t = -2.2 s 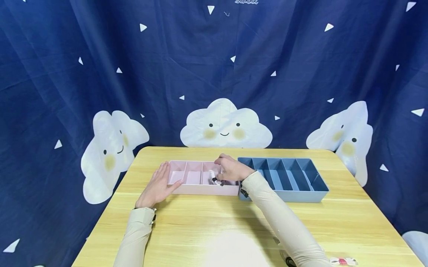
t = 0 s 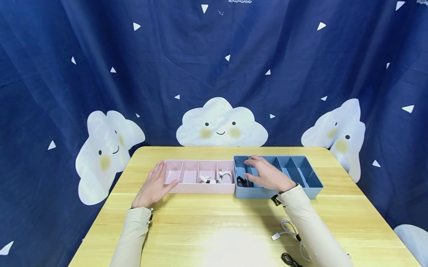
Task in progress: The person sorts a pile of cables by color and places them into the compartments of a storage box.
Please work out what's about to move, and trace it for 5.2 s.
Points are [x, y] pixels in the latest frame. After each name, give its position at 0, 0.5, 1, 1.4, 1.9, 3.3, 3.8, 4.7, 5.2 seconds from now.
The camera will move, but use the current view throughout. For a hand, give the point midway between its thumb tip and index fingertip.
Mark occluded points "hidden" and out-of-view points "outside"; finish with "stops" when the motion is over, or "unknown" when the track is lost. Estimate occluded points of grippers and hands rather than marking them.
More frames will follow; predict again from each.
right hand: [244, 170] [258, 172] [273, 178] [282, 183] [294, 190] [323, 213] [323, 218] [316, 231] [311, 234]

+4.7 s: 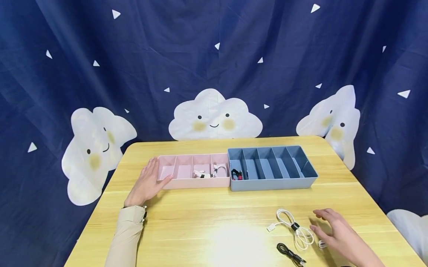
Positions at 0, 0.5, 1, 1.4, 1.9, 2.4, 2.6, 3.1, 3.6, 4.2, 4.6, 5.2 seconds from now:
coiled white USB cable with black strap: [295, 227] [295, 227] [295, 227] [295, 227] [294, 227] [293, 227] [293, 227] [293, 225] [293, 223] [295, 221] [295, 217] [293, 213]
right hand: [311, 222] [306, 225] [299, 228] [295, 231] [291, 234] [291, 234] [290, 233] [291, 231] [292, 228] [294, 225] [294, 222] [292, 218]

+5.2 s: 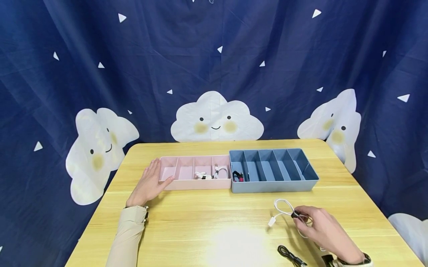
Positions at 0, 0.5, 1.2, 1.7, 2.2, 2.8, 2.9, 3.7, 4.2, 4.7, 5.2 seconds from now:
coiled white USB cable with black strap: [294, 215] [291, 211] [286, 205] [282, 200] [279, 196] [275, 190] [274, 189] [266, 181] [260, 176] [253, 170] [246, 166]
right hand: [293, 219] [292, 217] [287, 212] [283, 207] [280, 202] [273, 193] [273, 193] [265, 185] [260, 180] [253, 174] [246, 171]

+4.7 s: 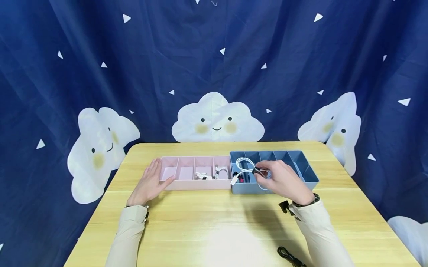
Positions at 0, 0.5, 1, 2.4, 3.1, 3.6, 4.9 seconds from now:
coiled white USB cable with black strap: [254, 171] [247, 166] [241, 164] [226, 158] [217, 156] [213, 155] [204, 156]
right hand: [254, 175] [247, 171] [242, 169] [231, 164] [222, 161] [217, 160] [204, 162]

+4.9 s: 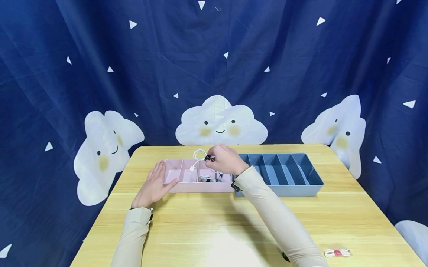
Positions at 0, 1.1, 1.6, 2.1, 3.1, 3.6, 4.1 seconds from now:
coiled white USB cable with black strap: [207, 158] [201, 160] [199, 162] [197, 163] [192, 166] [191, 167] [190, 168]
right hand: [207, 164] [202, 166] [200, 167] [196, 168] [193, 170] stops

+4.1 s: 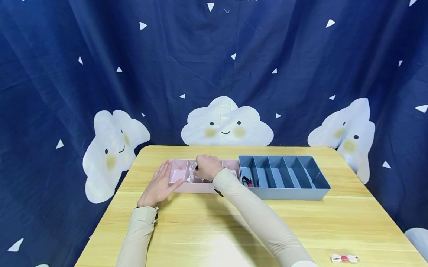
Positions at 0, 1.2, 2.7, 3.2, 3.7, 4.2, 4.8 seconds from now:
right hand: [197, 171] [194, 171] [195, 165] [192, 173] [196, 175] [201, 172] [208, 164]

